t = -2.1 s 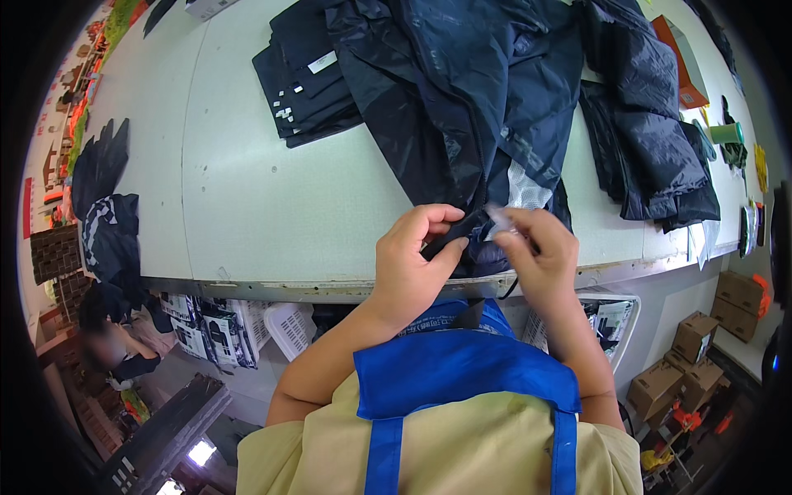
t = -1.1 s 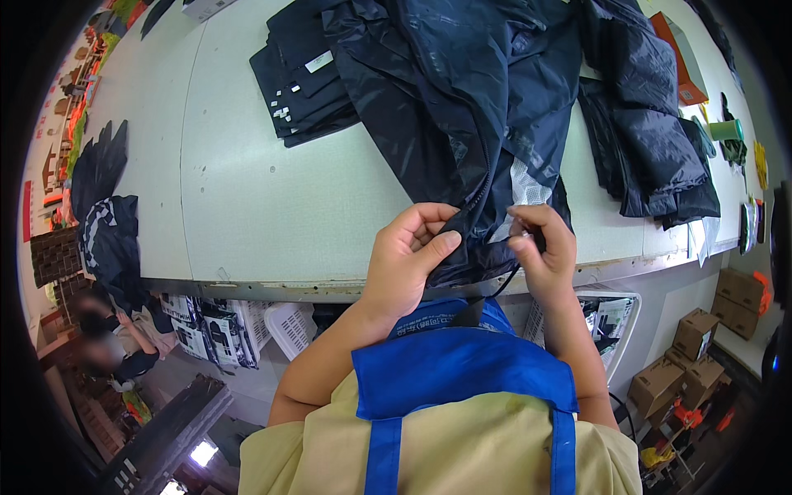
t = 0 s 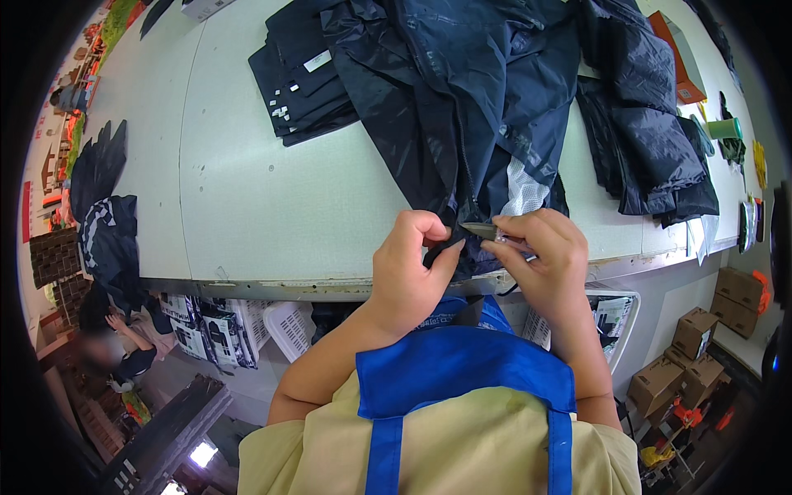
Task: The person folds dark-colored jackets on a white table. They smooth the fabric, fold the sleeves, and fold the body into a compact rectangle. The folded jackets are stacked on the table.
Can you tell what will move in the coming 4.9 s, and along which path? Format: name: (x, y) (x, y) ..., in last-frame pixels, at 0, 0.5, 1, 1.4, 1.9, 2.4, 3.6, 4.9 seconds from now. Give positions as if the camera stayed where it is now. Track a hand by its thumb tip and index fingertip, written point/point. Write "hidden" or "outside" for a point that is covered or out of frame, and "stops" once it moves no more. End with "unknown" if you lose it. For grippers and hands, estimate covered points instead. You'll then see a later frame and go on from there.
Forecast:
dark navy rain jacket: (460, 105) (471, 108) (464, 95) (480, 116) (487, 125) (494, 142) (490, 126) (443, 122)
thread snips on a black cord: (491, 233) (511, 182) (525, 138) (427, 220) (525, 238) (544, 246) (582, 184) (575, 221)
left hand: (454, 246)/(438, 227) (439, 181)/(427, 150) (443, 199)/(446, 187) (445, 272)/(446, 258) (422, 270)/(430, 221) (383, 267)/(408, 210) (470, 325)/(505, 315) (491, 198)/(496, 149)
right hand: (490, 248)/(504, 223) (513, 239)/(508, 230) (507, 142)/(497, 138) (423, 235)/(422, 213) (505, 252)/(490, 231) (511, 269)/(505, 261) (538, 183)/(554, 191) (550, 228)/(550, 217)

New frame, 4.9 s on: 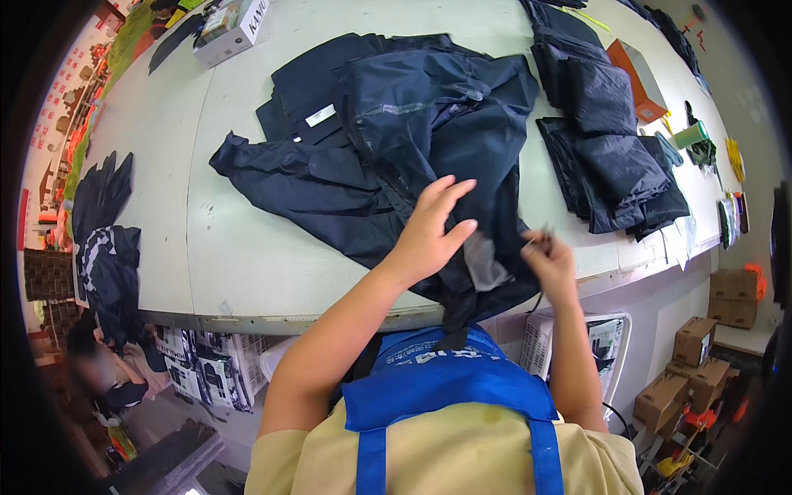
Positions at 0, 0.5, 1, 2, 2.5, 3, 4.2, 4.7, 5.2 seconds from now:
dark navy rain jacket: (427, 167) (431, 176) (405, 184) (387, 163) (381, 174) (368, 189) (370, 207) stops
thread snips on a black cord: (546, 241) (530, 226) (513, 239) (465, 275) (527, 256) (548, 239) (532, 264) (482, 281) (484, 277)
left hand: (469, 226)/(470, 184) (441, 202)/(448, 194) (384, 244)/(365, 208) (469, 194)/(450, 133) (436, 227)/(420, 163) (385, 273)/(427, 243) (440, 298)/(456, 260) (451, 303)/(467, 260) (451, 301)/(467, 260)
right hand: (524, 250)/(523, 241) (518, 234)/(508, 229) (394, 166)/(370, 142) (475, 263)/(462, 247) (501, 260)/(491, 249) (505, 272)/(516, 228) (508, 284)/(528, 247) (489, 296)/(499, 268) (487, 291)/(499, 265)

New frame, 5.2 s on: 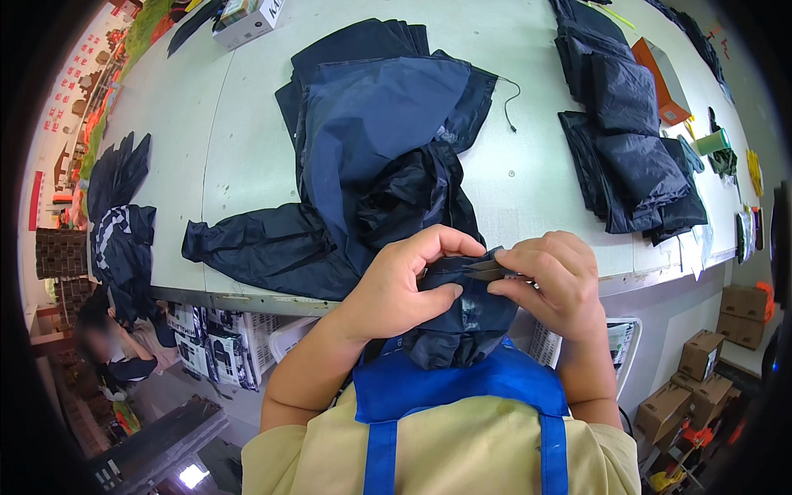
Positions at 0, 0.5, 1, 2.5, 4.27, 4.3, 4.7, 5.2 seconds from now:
dark navy rain jacket: (386, 192) (386, 189) (385, 183) (398, 200) (388, 216) (379, 222) (353, 257) (357, 245)
thread snips on a black cord: (493, 270) (516, 277) (514, 277) hidden hidden hidden (341, 180) (333, 142)
left hand: (458, 292)/(477, 251) (452, 284)/(468, 245) (414, 244)/(423, 243) (371, 305)/(380, 277) (359, 196)/(342, 158) (352, 195)/(334, 161) (362, 253)/(334, 197) (316, 278)/(303, 280)
right hand: (495, 284)/(509, 258) (488, 325)/(491, 280) (477, 313)/(503, 279) (609, 230)/(604, 216) (437, 273)/(388, 250) (432, 288)/(384, 264) (356, 221)/(284, 163) (333, 178)/(331, 172)

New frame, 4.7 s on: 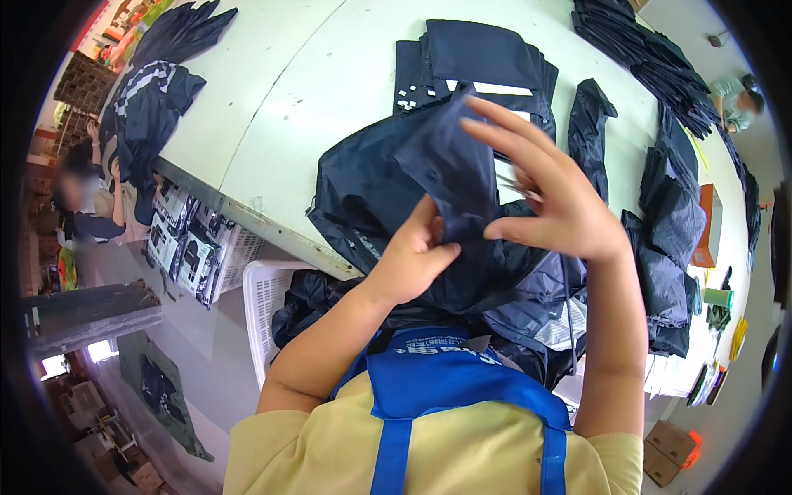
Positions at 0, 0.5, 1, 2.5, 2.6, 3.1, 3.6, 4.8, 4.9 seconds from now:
dark navy rain jacket: (464, 254) (428, 233) (420, 227) (413, 269) (418, 283) (437, 290) (447, 251) (428, 199) (424, 199)
thread snips on a black cord: (520, 187) (494, 137) hidden hidden (465, 234) (465, 226) hidden (613, 248) (613, 248)
left hand: (455, 249)/(457, 183) (351, 237)/(332, 232) (358, 250)/(316, 209) (367, 250)/(364, 245) (392, 262)/(390, 254) (419, 271)/(416, 265) (348, 235)/(351, 213) (274, 98)/(271, 90) (275, 96)/(272, 88)
right hand: (500, 227)/(475, 133) (472, 167)/(471, 160) (411, 287)/(387, 278) (432, 279)/(423, 268) (430, 271)/(427, 254) (434, 258)/(444, 237) (488, 256)/(493, 209) (489, 293)/(506, 255) (482, 293)/(483, 262)

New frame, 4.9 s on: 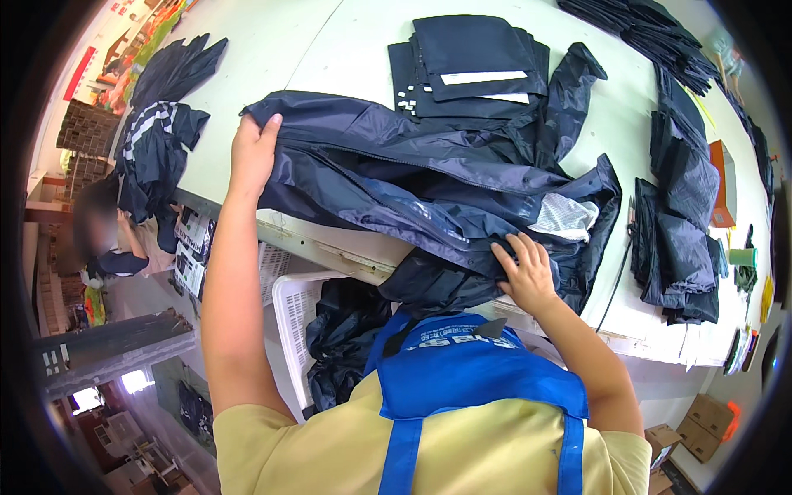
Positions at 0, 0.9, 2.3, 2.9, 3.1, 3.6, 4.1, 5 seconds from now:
dark navy rain jacket: (433, 192) (429, 209) (480, 222) (477, 218) (468, 219) (460, 231) (455, 233) (452, 231)
left hand: (276, 115)/(272, 108) (290, 122)/(283, 114) (492, 268)/(496, 258) (493, 263)/(489, 256) (494, 263)/(490, 254) (335, 233)/(334, 227) (333, 248)/(331, 245) (323, 186)/(320, 171)
right hand: (505, 278)/(501, 247) (416, 182)/(429, 194) (568, 293)/(568, 285) (565, 284)/(569, 280) (565, 284)/(570, 280) (506, 238)/(509, 230) (442, 258)/(443, 253) (602, 172)/(608, 177)

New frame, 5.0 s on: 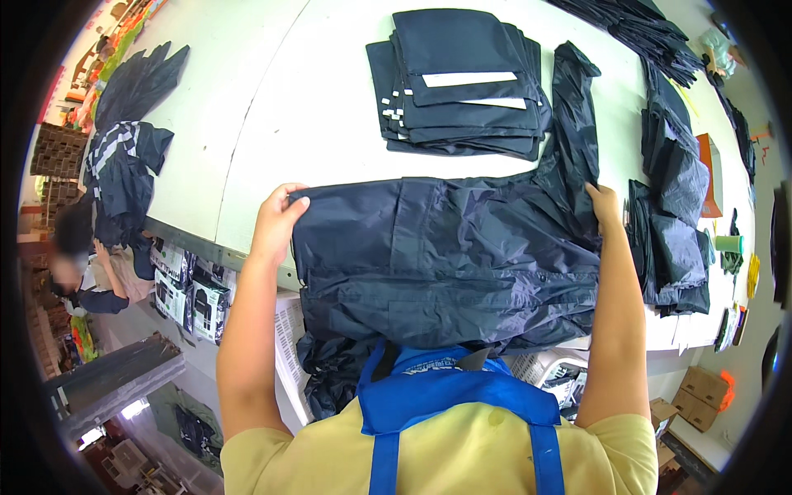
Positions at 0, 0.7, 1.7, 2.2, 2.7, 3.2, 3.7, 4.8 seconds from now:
dark navy rain jacket: (452, 254) (473, 270) hidden (432, 156) (432, 166) (424, 163) (457, 176) (450, 187)
left hand: (308, 216)/(302, 198) (290, 264)/(291, 234) unknown
right hand: (597, 178)/(601, 181) (694, 230)/(694, 220) unknown

